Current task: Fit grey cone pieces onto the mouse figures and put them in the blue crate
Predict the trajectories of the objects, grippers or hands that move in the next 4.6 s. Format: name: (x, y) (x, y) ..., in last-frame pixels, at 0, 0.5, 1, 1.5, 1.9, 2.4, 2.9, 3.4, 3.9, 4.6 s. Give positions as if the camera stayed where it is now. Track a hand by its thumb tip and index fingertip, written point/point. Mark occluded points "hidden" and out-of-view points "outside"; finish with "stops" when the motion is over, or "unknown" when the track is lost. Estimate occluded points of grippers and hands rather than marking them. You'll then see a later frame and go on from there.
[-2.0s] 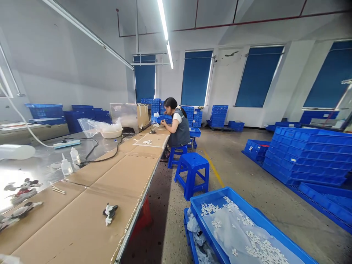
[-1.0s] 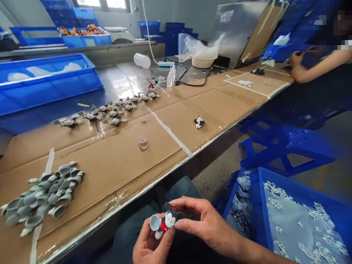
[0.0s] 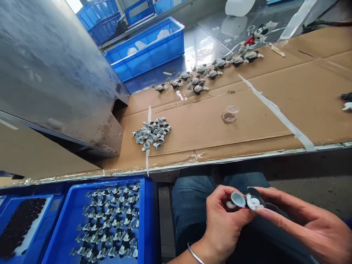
red shorts figure piece: (238, 208) (241, 204) (239, 202) (245, 203) (251, 206) (249, 205) (248, 206) (248, 207) (247, 207) (256, 207)
mouse figure with grey cone: (252, 201) (252, 199) (248, 200) (255, 199) (260, 198) (260, 198) (260, 203) (261, 203) (262, 204) (272, 204)
left hand: (270, 212)/(244, 200) (270, 213)/(244, 201) (262, 207)/(244, 199) (265, 208)/(244, 197) (276, 212)/(250, 200) (274, 212)/(246, 201) (270, 211)/(248, 199) (270, 212)/(248, 199) (270, 212)/(247, 199) (280, 217)/(254, 203)
right hand: (258, 210)/(252, 192) (258, 209)/(254, 191) (253, 202)/(246, 190) (259, 205)/(250, 189) (265, 203)/(252, 185) (265, 203)/(253, 182) (264, 211)/(253, 188) (262, 212)/(253, 188) (261, 215)/(253, 187) (270, 207)/(258, 197)

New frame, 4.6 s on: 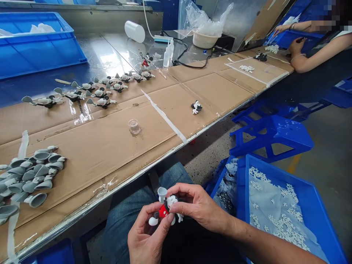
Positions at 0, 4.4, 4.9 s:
red shorts figure piece: (163, 212) (198, 68) (184, 59)
right hand: (167, 208)/(164, 200) (197, 65)/(194, 70) (183, 53)/(182, 57)

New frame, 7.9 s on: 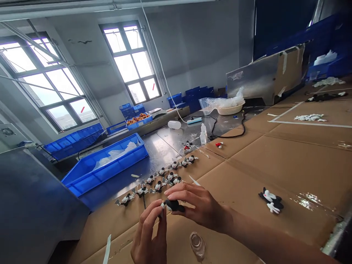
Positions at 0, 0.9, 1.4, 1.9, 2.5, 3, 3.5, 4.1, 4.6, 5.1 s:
mouse figure with grey cone: (172, 205) (174, 199) (173, 201) (180, 179) (181, 185) stops
mouse figure with grey cone: (191, 159) (191, 159) (191, 159) (191, 159) (191, 159) (189, 159) (178, 168) (166, 208) (168, 208) (188, 165)
left hand: (162, 210)/(162, 206) (168, 210)/(164, 203) (166, 211)/(164, 209) (166, 209)/(155, 195) (154, 204)/(148, 194) (155, 204)/(151, 196) (159, 206)/(153, 195) (164, 211)/(159, 202) (164, 211)/(157, 201) (151, 202)/(142, 193)
right hand: (173, 210)/(169, 202) (172, 205)/(170, 193) (173, 209)/(171, 196) (178, 181)/(179, 176) (181, 176)/(184, 176) (185, 160)/(186, 156) (176, 171)/(174, 164) (168, 208)/(165, 202) (169, 205)/(167, 202) (185, 164)/(187, 163)

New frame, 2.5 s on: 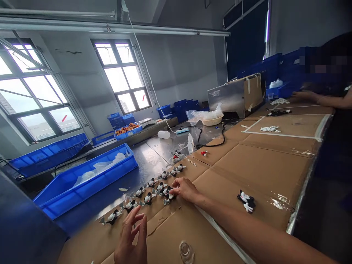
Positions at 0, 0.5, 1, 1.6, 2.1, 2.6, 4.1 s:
mouse figure with grey cone: (180, 168) (177, 169) (165, 178) (151, 219) (155, 217) (176, 174) hidden
left hand: (143, 215)/(138, 207) (144, 216)/(140, 208) (149, 217)/(143, 207) (154, 221)/(149, 214) (154, 221)/(147, 213) (140, 215)/(131, 207) unknown
right hand: (170, 186)/(173, 185) (174, 169)/(175, 166) (165, 181)/(163, 174) (157, 217)/(154, 212) (158, 215)/(156, 212) (174, 173)/(176, 172) unknown

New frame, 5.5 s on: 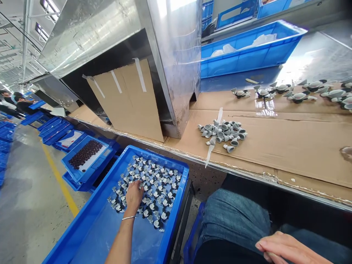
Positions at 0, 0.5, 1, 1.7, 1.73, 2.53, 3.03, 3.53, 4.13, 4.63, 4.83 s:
mouse figure with grey cone: (140, 186) (189, 202) (266, 229) (275, 236) (275, 236) (279, 235) (253, 222) (254, 222) (260, 232) (259, 230) (257, 228)
left hand: (143, 185)/(141, 183) (177, 200)/(170, 189) (246, 226)/(238, 212) (248, 231)/(243, 220) (247, 231)/(243, 221) unknown

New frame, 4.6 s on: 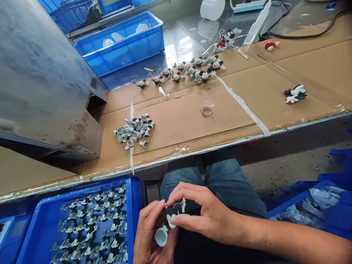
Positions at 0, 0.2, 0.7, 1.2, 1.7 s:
left hand: (174, 216)/(164, 204) (173, 216)/(160, 204) (168, 221)/(164, 215) (169, 225)/(165, 218) (173, 219)/(154, 208)
right hand: (171, 223)/(167, 209) (171, 218)/(167, 204) (174, 223)/(172, 203) (176, 222)/(173, 209) (171, 212)/(171, 202)

